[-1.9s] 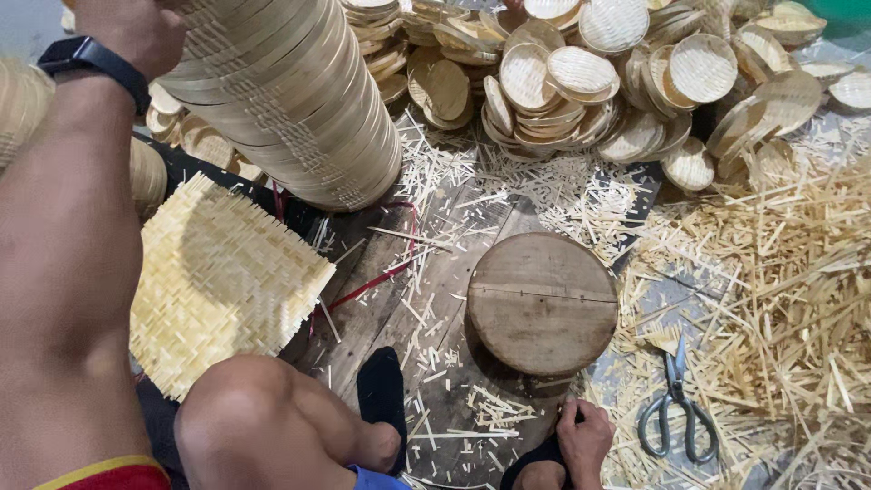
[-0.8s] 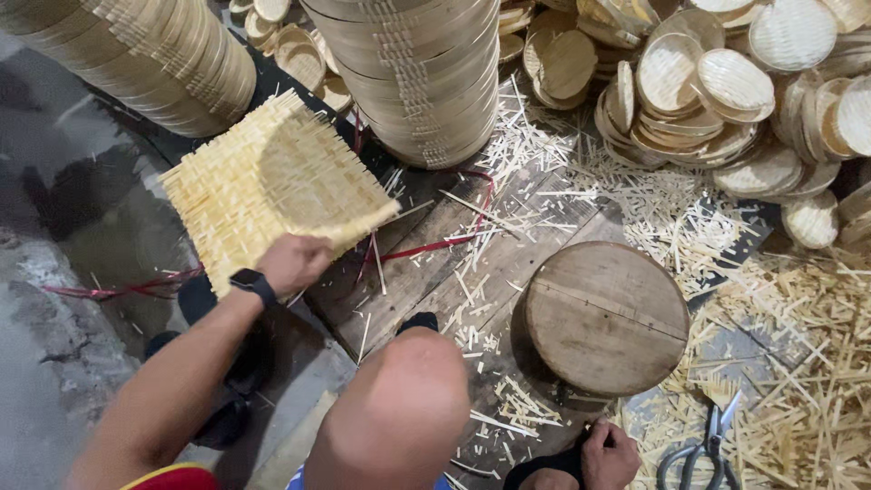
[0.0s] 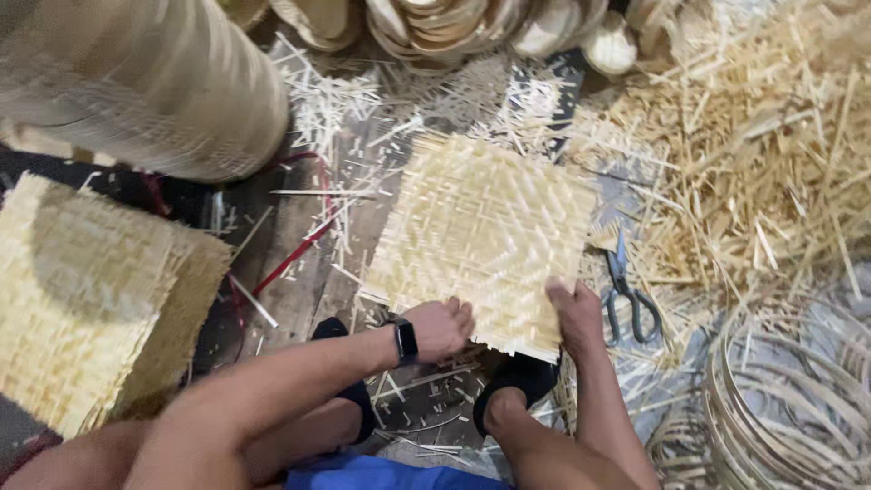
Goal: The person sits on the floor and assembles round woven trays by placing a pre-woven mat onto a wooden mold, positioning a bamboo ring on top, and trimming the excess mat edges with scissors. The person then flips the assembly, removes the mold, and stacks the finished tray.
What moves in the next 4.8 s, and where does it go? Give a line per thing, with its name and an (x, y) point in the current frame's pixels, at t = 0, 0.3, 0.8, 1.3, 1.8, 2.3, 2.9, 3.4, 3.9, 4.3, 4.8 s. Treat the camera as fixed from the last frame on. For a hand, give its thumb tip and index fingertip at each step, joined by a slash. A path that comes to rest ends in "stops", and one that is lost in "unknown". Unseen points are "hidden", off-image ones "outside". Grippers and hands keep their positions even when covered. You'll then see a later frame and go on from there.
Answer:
woven bamboo mat: (483, 242) (493, 242) (488, 239) (526, 236) (481, 231) (460, 221) (489, 229) stops
thin bamboo ring: hidden hidden hidden hidden hidden hidden outside (568, 160) (541, 255) (536, 189) (505, 200)
left hand: (458, 332)/(464, 309) (419, 230)/(401, 220) (418, 239)/(403, 237) (472, 291)/(471, 290) (416, 233)/(399, 235) (404, 225)/(383, 230) (558, 271)/(557, 200) (406, 159)/(428, 165) (418, 183)/(425, 211) (404, 186)/(416, 204) (387, 174)/(401, 179)
right hand: (559, 284)/(555, 287) (550, 284)/(555, 279) (479, 283)/(497, 247) (476, 287)/(491, 250) (501, 280)/(522, 243) (747, 431)/(755, 426) outside (838, 164)/(773, 170) (703, 193)/(694, 237) (700, 208)/(649, 209) (629, 225)/(625, 214)

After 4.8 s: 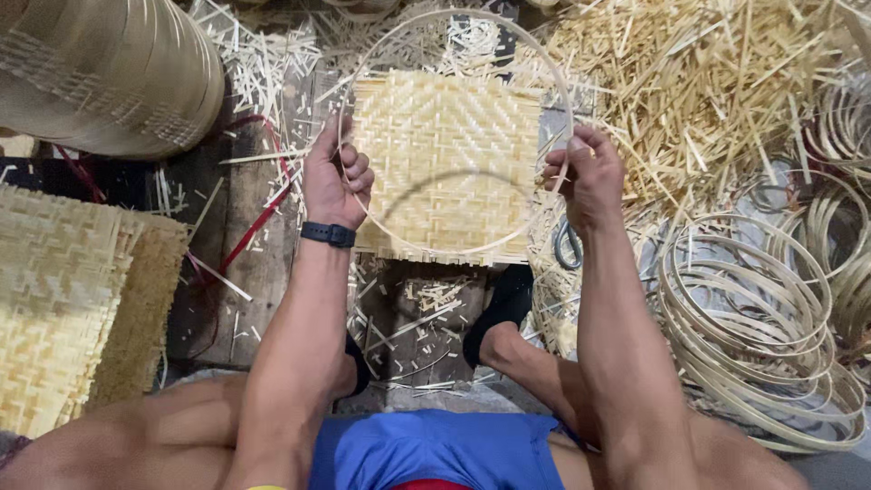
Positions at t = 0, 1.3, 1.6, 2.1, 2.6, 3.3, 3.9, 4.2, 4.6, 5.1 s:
woven bamboo mat: (444, 167) (444, 167) (444, 167) (444, 167) (438, 162) (433, 172) (433, 192) stops
thin bamboo ring: (455, 132) (433, 186) (434, 186) (431, 187) (439, 187) (432, 195) (431, 205) (430, 204) (426, 201) (431, 196)
left hand: (328, 121)/(343, 125) (359, 186)/(350, 184) (359, 186)/(349, 182) (357, 188)/(349, 188) (414, 128)/(407, 104) (438, 101)/(431, 114) (432, 110)/(419, 131) (403, 112)/(390, 129) (376, 125)/(367, 147) (362, 136)/(355, 159)
right hand: (574, 139)/(569, 131) (509, 197)/(514, 189) (510, 197)/(516, 189) (508, 197)/(510, 190) (384, 258)/(390, 215) (458, 104)/(460, 105) (492, 134)/(487, 157) (490, 137)/(485, 158) (475, 154)/(485, 148) (393, 253)/(394, 217)

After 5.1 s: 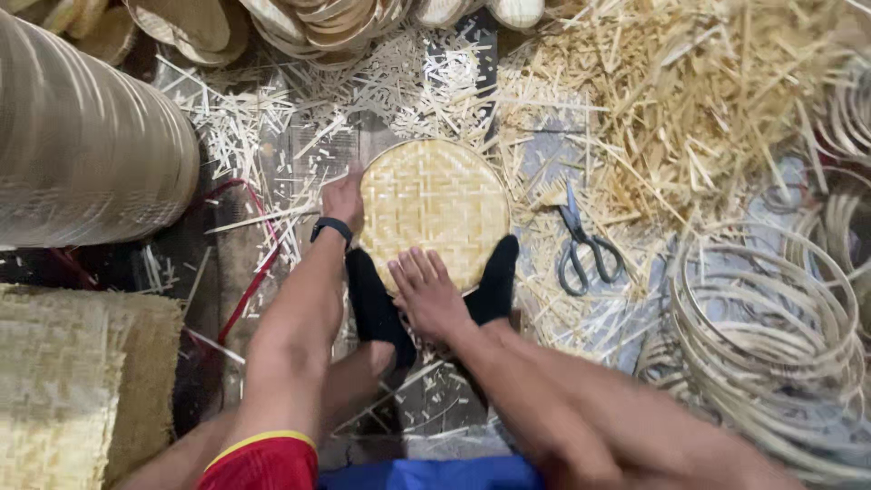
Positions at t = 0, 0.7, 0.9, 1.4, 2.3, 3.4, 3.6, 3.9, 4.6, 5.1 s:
round wooden mold: hidden hidden hidden (449, 210) (433, 244) (432, 236) (431, 236) (432, 237) (431, 236) (436, 242)
woven bamboo mat: (433, 218) (423, 207) (426, 224) (448, 210) (432, 245) (432, 237) (430, 237) (430, 239) (429, 237) (434, 243)
thin bamboo ring: (433, 220) (423, 210) (426, 224) (448, 210) (432, 245) (432, 237) (430, 237) (430, 239) (429, 237) (434, 243)
dark-handled metal scissors: (581, 240) (581, 240) (581, 240) (581, 240) (581, 240) (580, 276) (565, 270) (573, 263) (528, 226) (529, 231)
left hand: (352, 168)/(349, 189) (321, 194)/(331, 210) (328, 200)/(349, 209) (341, 181)/(362, 180) (409, 255)/(398, 210) (492, 244)/(459, 194) (490, 245)/(459, 195) (487, 245)/(458, 195) (481, 254)/(461, 198) (474, 280)/(484, 219)
right hand: (397, 300)/(394, 262) (535, 218)/(542, 224) (515, 196)/(495, 207) (545, 185)/(526, 198) (460, 248)/(451, 198) (566, 301)/(580, 304) (556, 284)/(569, 294) (554, 269)/(558, 282) (537, 238)/(553, 235) (535, 239)/(552, 230)

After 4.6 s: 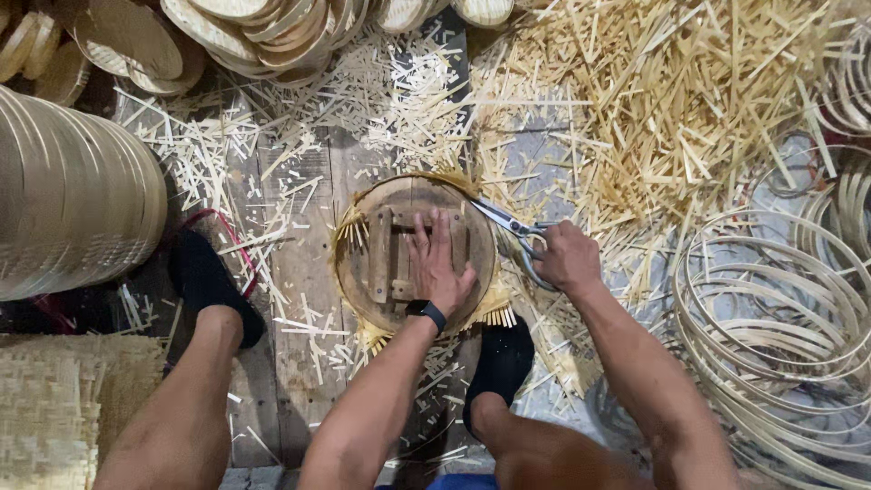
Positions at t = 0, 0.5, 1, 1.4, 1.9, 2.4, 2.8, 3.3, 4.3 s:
round wooden mold: (414, 253) (419, 259) (423, 265) (421, 263) (419, 259) (424, 264) (423, 269) stops
woven bamboo mat: (414, 253) (419, 259) (422, 264) (420, 264) (419, 259) (423, 264) (422, 269) stops
thin bamboo ring: (414, 253) (419, 259) (422, 264) (420, 264) (419, 259) (423, 264) (422, 269) stops
left hand: (469, 267)/(441, 213) (461, 295)/(467, 233) (443, 316)/(476, 261) (478, 289)/(438, 242) (465, 306)/(447, 252) (450, 324)/(452, 268) (458, 281)/(426, 234) (469, 288)/(434, 223) (468, 266)/(416, 242)
right hand: (528, 246)/(546, 242) (525, 248)/(544, 236) (521, 246)/(547, 230) (528, 253)/(553, 236) (524, 246)/(549, 228) (523, 243)/(545, 222) (530, 257)/(560, 238) (529, 245)/(554, 241) (523, 249)/(546, 231)

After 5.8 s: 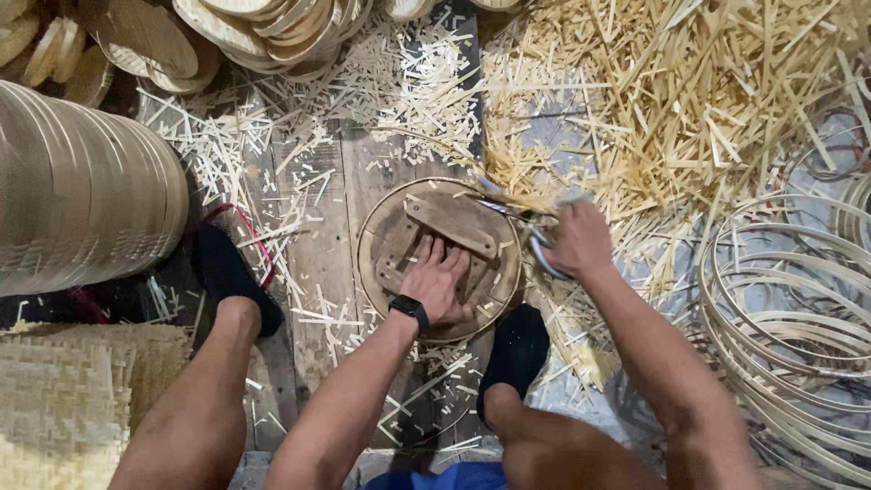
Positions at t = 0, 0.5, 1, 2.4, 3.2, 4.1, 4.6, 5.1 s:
round wooden mold: (438, 260) (438, 262) (432, 264) (436, 259) (410, 261) (401, 265) (412, 241) (450, 243)
thin bamboo ring: (438, 260) (437, 262) (430, 266) (423, 274) (431, 268) (433, 252) (432, 230) (442, 208)
dark-handled metal scissors: (528, 218) (521, 215) (535, 217) (601, 215) stops
left hand: (469, 308)/(464, 250) (447, 326)/(465, 260) (433, 321)/(460, 273) (472, 207)/(474, 194) (378, 213)/(370, 211) (364, 287)/(368, 296) (395, 298)/(388, 296) (402, 269)/(380, 243)
right hand: (536, 233)/(563, 217) (529, 230)/(559, 215) (537, 229)/(565, 221) (497, 276)/(502, 274) (500, 287)/(504, 286) (500, 278)/(507, 268) (501, 273)/(506, 275) (447, 230)/(446, 207)

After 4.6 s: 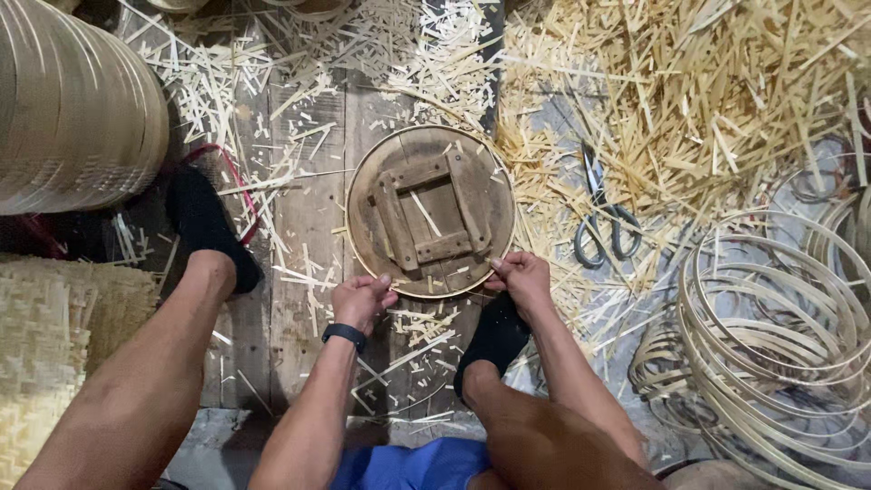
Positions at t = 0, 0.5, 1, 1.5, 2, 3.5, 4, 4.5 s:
round wooden mold: (430, 211) (517, 199) (556, 295) (486, 275) (416, 255) stops
woven bamboo mat: hidden (452, 174) (365, 150) (420, 201) (422, 150) hidden hidden hidden
thin bamboo ring: (430, 211) (463, 181) (365, 150) (420, 201) (422, 150) hidden hidden hidden
left hand: (385, 276)/(377, 274) (416, 239)/(396, 209) (263, 147)/(263, 137) (342, 126)/(341, 127) (445, 249)/(466, 224) outside outside (148, 334)/(87, 324)
right hand: (495, 261)/(499, 264) (467, 204)/(463, 182) (557, 258)/(510, 247) (524, 274)/(498, 275) (509, 268)/(509, 276) (510, 239)/(503, 246) stops

